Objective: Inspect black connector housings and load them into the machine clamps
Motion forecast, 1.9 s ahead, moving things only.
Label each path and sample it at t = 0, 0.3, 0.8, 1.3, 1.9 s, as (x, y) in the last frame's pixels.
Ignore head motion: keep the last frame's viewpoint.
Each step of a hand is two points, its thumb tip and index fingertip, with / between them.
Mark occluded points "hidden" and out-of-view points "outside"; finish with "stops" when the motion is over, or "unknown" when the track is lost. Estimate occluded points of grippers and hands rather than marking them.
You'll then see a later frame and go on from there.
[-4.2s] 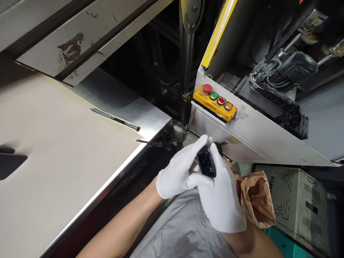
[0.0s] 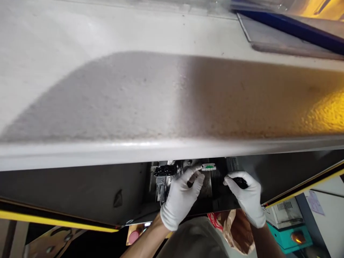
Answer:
black connector housing: (238, 183) (232, 179) (225, 161) (206, 170) (198, 168)
left hand: (201, 174)/(203, 169) (205, 171)/(202, 171) (196, 218)/(190, 227) (193, 240)/(189, 255) (178, 255)/outside
right hand: (226, 178)/(228, 178) (221, 176)/(223, 176) (210, 157)/(215, 159) (197, 165)/(197, 167) (188, 154)/(192, 162)

